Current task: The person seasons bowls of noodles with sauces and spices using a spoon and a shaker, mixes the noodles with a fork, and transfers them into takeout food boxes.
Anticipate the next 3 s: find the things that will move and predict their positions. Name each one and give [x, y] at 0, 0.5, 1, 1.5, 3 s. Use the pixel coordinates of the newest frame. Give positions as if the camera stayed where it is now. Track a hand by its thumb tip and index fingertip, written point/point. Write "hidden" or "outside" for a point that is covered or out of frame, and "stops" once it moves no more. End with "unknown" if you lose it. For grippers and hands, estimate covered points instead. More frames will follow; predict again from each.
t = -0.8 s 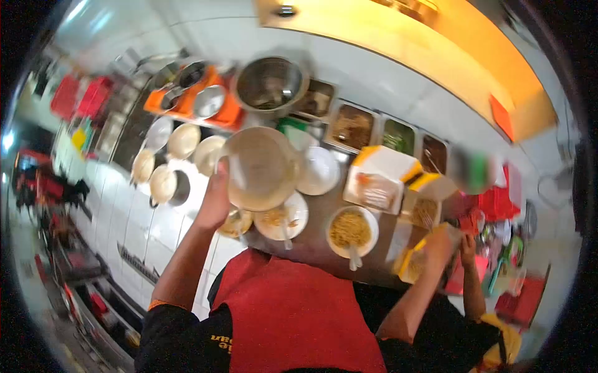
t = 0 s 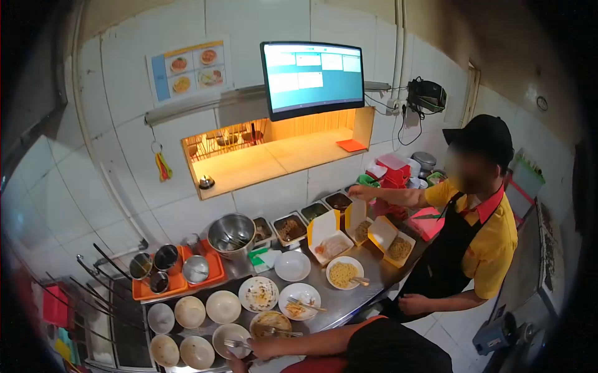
left hand: [236, 349]/[229, 346] [250, 354]/[254, 351] [261, 358]/[265, 356] [267, 362]/[273, 361] outside
right hand: [254, 347]/[256, 344] [312, 181]/[314, 178] [320, 114]/[367, 83] [317, 129]/[355, 99] outside

